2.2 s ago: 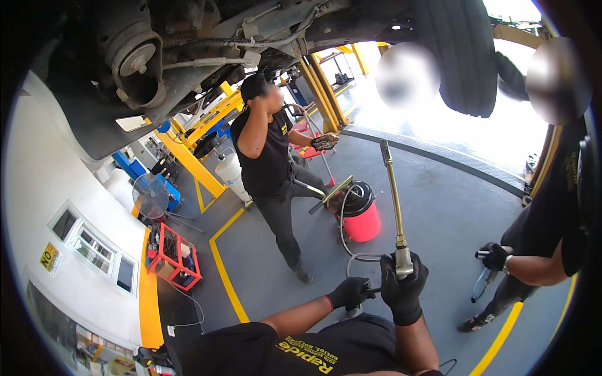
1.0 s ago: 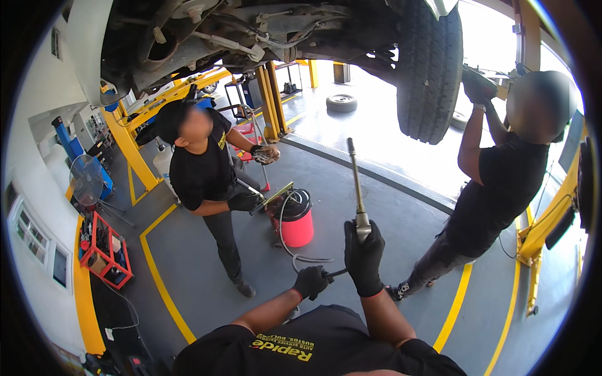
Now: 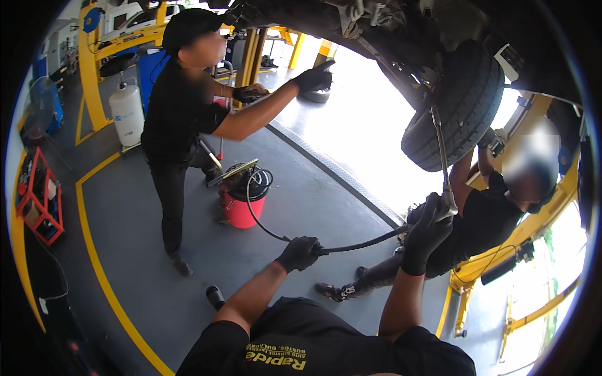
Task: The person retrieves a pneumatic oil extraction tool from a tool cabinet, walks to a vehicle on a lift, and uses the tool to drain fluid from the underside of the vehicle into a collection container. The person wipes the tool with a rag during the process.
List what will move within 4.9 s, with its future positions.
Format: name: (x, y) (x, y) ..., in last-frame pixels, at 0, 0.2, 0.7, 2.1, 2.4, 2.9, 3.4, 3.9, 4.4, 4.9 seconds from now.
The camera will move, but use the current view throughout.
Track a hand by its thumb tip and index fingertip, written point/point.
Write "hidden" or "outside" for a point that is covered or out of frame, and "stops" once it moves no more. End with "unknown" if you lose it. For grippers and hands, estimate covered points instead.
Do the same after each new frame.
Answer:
metal grease gun nozzle with black hose: (448, 197) (436, 174) (367, 150) (368, 101) (362, 94) (350, 87) (351, 78) (351, 72) (353, 70) (353, 77)
left hand: (321, 252)/(316, 250) (316, 243)/(306, 242) (287, 209)/(281, 210) (300, 164)/(298, 162) (299, 159)/(299, 156) (298, 153)/(294, 152) (294, 162)/(294, 157) (248, 156)/(251, 157) (245, 152)/(248, 150) (249, 150)/(249, 152)
right hand: (433, 196)/(430, 198) (416, 167)/(417, 169) (358, 137)/(357, 140) (374, 98)/(365, 93) (367, 96)/(359, 90) (356, 86)/(348, 85) (357, 75)/(349, 80) (355, 69)/(349, 75) (360, 68)/(353, 73) (363, 72)/(356, 79)

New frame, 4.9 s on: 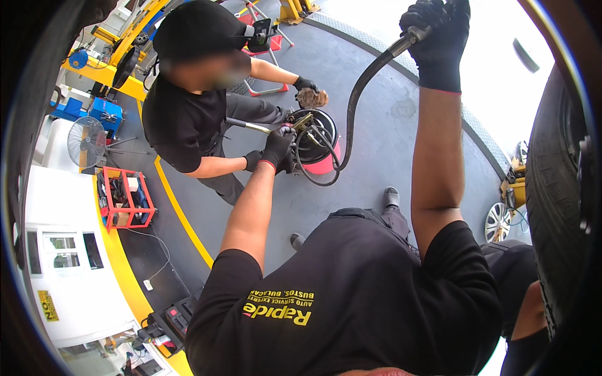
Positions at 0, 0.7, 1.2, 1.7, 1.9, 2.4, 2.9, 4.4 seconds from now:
metal grease gun nozzle with black hose: (442, 13) (449, 6) (447, 9) (435, 19) (433, 21) (462, 22) (462, 11) (406, 0)
dirty brown rag: (311, 98) (306, 106) (305, 104) (306, 130) (306, 130) (304, 123) (294, 117) (193, 132)
left hand: (295, 133)/(296, 135) (295, 121)/(302, 116) (291, 107)/(289, 100) (290, 145)/(288, 151) (302, 138)/(298, 133) (307, 130)/(306, 129) (275, 126)/(284, 111) (259, 143)/(186, 121)
right hand: (464, 0)/(452, 21) outside/(453, 19) (456, 3)/(441, 14) outside/(455, 14) outside outside (469, 8)/(459, 25) (412, 1)/(401, 11)

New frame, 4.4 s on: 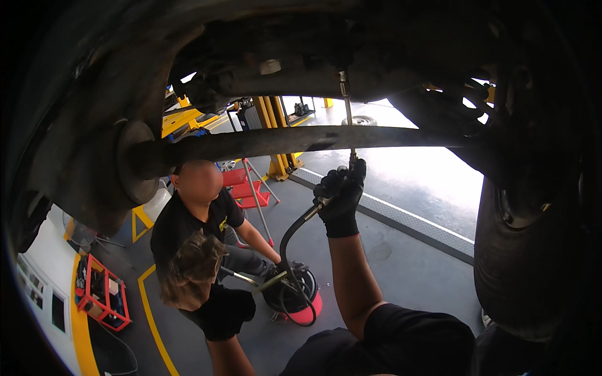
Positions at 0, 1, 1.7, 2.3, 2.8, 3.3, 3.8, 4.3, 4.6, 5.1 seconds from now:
dirty brown rag: (192, 271) (201, 272) (204, 272) (222, 205) (256, 132) (273, 133) (267, 136) (259, 171) (257, 178) (258, 170)
left hand: (240, 289)/(187, 261) (221, 268)/(195, 261) (223, 267)/(201, 261) (239, 202)/(218, 183) (225, 147)/(248, 126) (234, 152)/(257, 132) (239, 150)/(264, 139) (231, 178)/(250, 164) (227, 181)/(241, 166) (225, 166)/(246, 149)

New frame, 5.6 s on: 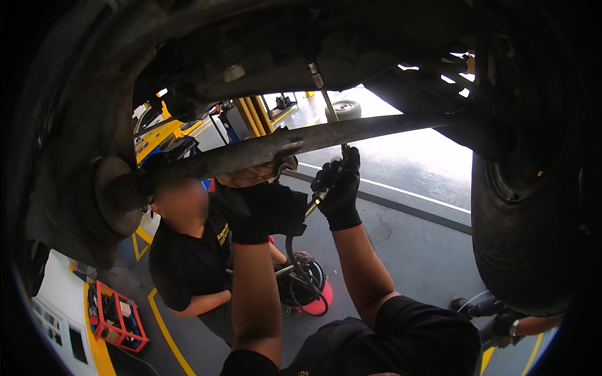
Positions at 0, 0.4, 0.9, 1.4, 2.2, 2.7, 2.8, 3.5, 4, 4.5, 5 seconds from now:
dirty brown rag: (254, 173) (258, 171) (255, 175) (248, 179) (252, 189) (252, 191) (251, 191) (251, 189) (247, 191) stops
left hand: (230, 166)/(243, 154) (224, 172)/(232, 156) (212, 177)/(224, 159) (218, 182)/(229, 163) (220, 181)/(234, 165) (216, 184)/(231, 165) (217, 183)/(232, 164) (217, 189)/(234, 167) (212, 197)/(225, 176) (212, 193)/(226, 171) (209, 189)/(228, 167)

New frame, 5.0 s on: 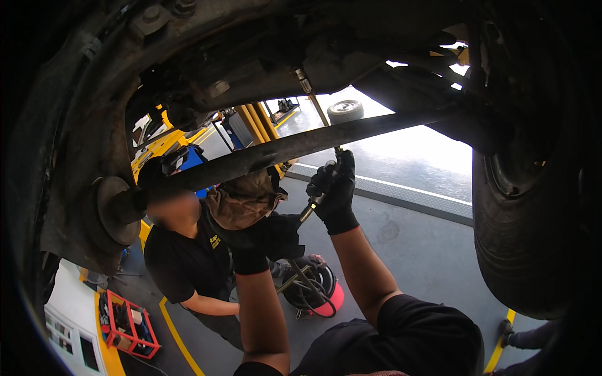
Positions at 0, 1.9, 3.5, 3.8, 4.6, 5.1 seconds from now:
metal grease gun nozzle with black hose: (339, 158) (379, 215) (372, 171) (362, 167) stops
dirty brown rag: (244, 200) (299, 99) (265, 120) (216, 188) (211, 303) (213, 302)
left hand: (209, 197)/(225, 176) (287, 108)/(306, 99) (231, 131)/(248, 114) (242, 177)/(230, 156) (231, 300)/(197, 292) (246, 308)/(201, 294)
right hand: (347, 152)/(335, 174) (382, 218)/(369, 235) (379, 170)/(365, 182) (367, 168)/(359, 185) (370, 166)/(359, 180) (376, 165)/(361, 182)

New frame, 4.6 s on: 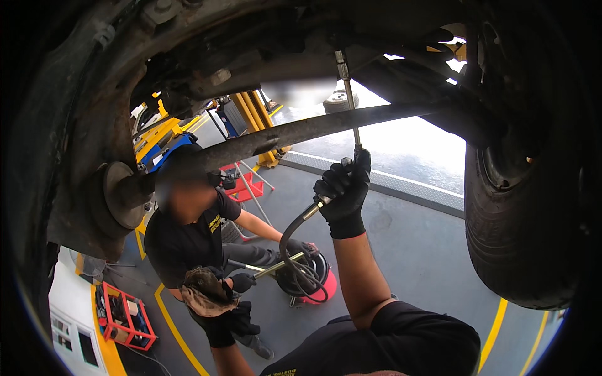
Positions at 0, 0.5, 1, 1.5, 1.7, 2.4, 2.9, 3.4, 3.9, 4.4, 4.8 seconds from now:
metal grease gun nozzle with black hose: (357, 155) (360, 156) (371, 158) (365, 159) (362, 156) (362, 156) (363, 155) (364, 156) (357, 154) (337, 144) (339, 145)
left hand: (227, 287)/(194, 280) (242, 295)/(198, 281) (244, 291)/(195, 279) (242, 294)/(216, 270) (242, 294)/(206, 272) (234, 295)/(192, 282) (237, 296)/(193, 284) (238, 297)/(193, 287) (229, 296)/(190, 288) (230, 300)/(188, 297) (222, 300)/(188, 295)
right hand: (365, 155)/(354, 168) (371, 155)/(356, 171) (378, 150)/(368, 174) (374, 157)/(361, 175) (372, 155)/(359, 172) (371, 154)/(358, 171) (373, 154)/(359, 172) (373, 156)/(359, 171) (366, 153)/(356, 171) (344, 142)/(340, 167) (346, 141)/(341, 164)

